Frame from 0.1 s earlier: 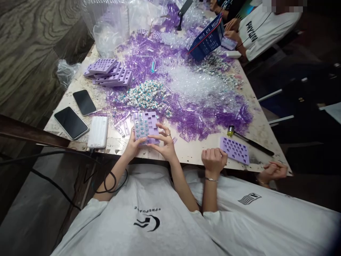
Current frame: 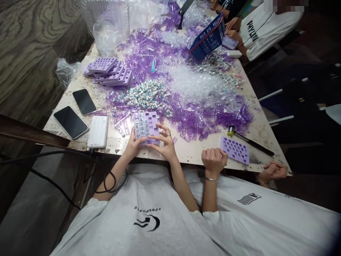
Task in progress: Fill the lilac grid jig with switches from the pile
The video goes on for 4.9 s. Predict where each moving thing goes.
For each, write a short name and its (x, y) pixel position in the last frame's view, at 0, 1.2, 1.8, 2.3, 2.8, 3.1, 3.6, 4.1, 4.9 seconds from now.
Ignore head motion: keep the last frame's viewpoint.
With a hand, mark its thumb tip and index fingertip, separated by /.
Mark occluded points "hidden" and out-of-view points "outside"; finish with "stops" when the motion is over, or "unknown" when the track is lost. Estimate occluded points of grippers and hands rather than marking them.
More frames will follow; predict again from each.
lilac grid jig partly filled with switches: (146, 127) (144, 127) (139, 124) (144, 125) (142, 125) (142, 124) (136, 122) (139, 122) (134, 126)
left hand: (146, 137)/(141, 125) (148, 138)/(142, 128) (145, 135)/(140, 128) (148, 137)/(143, 128) (146, 136)/(140, 129) (146, 137)/(140, 128) (144, 133)/(138, 125) (142, 131)/(140, 125) (139, 131)/(137, 127)
right hand: (212, 149)/(196, 143) (206, 150)/(197, 141) (188, 95)/(177, 102) (148, 139)/(152, 130) (145, 140)/(148, 129) (143, 138)/(147, 127) (146, 119)/(148, 102) (145, 91)/(144, 91) (93, 72)/(91, 64)

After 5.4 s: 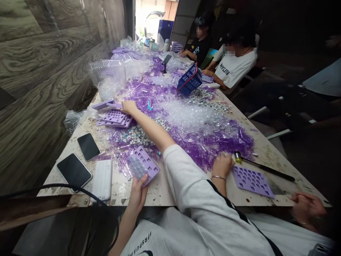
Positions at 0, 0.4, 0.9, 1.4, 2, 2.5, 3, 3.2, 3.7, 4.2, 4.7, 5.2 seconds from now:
lilac grid jig partly filled with switches: (142, 166) (143, 165) (146, 165) (151, 168) (161, 192) (159, 185) (158, 186) (159, 187) (158, 187) (157, 188) (157, 186) (161, 183)
empty lilac grid jig: (110, 106) (128, 107) (135, 110) stops
left hand: (146, 175)/(142, 166) (147, 172)/(144, 167) (151, 175)/(145, 168) (160, 185)/(150, 168) (158, 186)/(154, 179) (155, 186)/(154, 175) (154, 187)/(153, 178) (154, 187)/(153, 178) (152, 185)/(155, 178) (151, 184)/(155, 180) (151, 184)/(156, 180) (170, 199)/(162, 173)
right hand: (120, 109)/(124, 104) (134, 110)/(133, 102) (216, 127)/(215, 112) (181, 181)/(178, 171) (184, 171)/(178, 165) (154, 116)/(151, 123) (151, 123)/(147, 122) (150, 145)/(147, 142) (157, 156)/(153, 146) (167, 181)/(164, 178) (214, 145)/(216, 141) (221, 138)/(217, 130)

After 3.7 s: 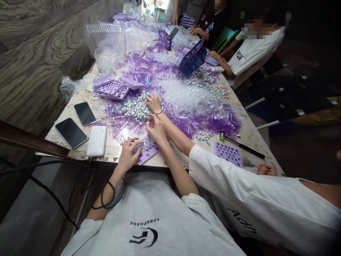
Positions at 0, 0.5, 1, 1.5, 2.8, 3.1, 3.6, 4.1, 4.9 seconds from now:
left hand: (141, 147)/(144, 143) (140, 147)/(144, 145) (140, 147)/(145, 145) (155, 159)/(151, 139) (146, 132)/(146, 129) (151, 133)/(151, 127) (155, 142)/(155, 138) (153, 151)/(154, 147) (155, 149)/(156, 148)
right hand: (148, 124)/(145, 115) (154, 145)/(152, 144) (201, 121)/(204, 117) (209, 113)/(207, 106) (190, 147)/(196, 137) (166, 150)/(166, 142) unknown

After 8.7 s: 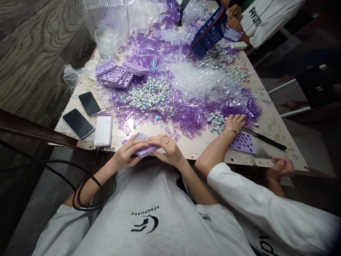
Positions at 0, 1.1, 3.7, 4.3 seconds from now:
lilac grid jig partly filled with switches: (144, 146) (142, 143) (147, 140) (147, 139)
left hand: (142, 154)/(149, 145) (141, 150)/(148, 143) (154, 146)/(150, 133) (145, 138)/(148, 129)
right hand: (150, 150)/(146, 143) (148, 148)/(145, 140) (232, 46)/(234, 43) (171, 119)/(165, 116)

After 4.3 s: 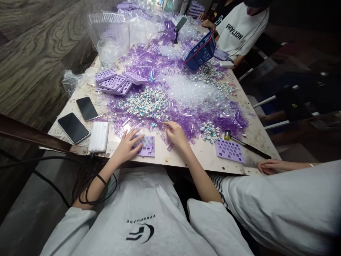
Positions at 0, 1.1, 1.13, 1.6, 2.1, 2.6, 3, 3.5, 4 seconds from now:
left hand: (141, 144)/(144, 136) (141, 145)/(138, 138) (141, 145)/(138, 138) (141, 146)/(137, 140) stops
right hand: (167, 127)/(161, 124) (153, 140)/(152, 138) (152, 143)/(151, 140) (151, 146)/(148, 143) stops

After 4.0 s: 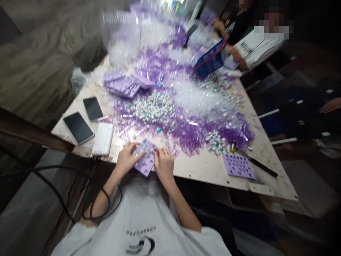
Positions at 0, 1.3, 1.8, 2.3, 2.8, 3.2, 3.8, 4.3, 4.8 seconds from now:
left hand: (144, 153)/(140, 146) (143, 151)/(140, 145) (145, 149)/(145, 142) (149, 150)/(153, 146) (149, 151)/(152, 148) (149, 152)/(154, 150) (151, 156)/(154, 151) (151, 156)/(156, 152) (150, 154)/(153, 150)
right hand: (155, 153)/(153, 150) (164, 138)/(163, 135) (163, 154)/(161, 151) (163, 154)/(163, 151) (154, 152)/(152, 149) (154, 152)/(151, 151) (154, 151)/(151, 150) (154, 152)/(151, 150) (156, 152)/(157, 150)

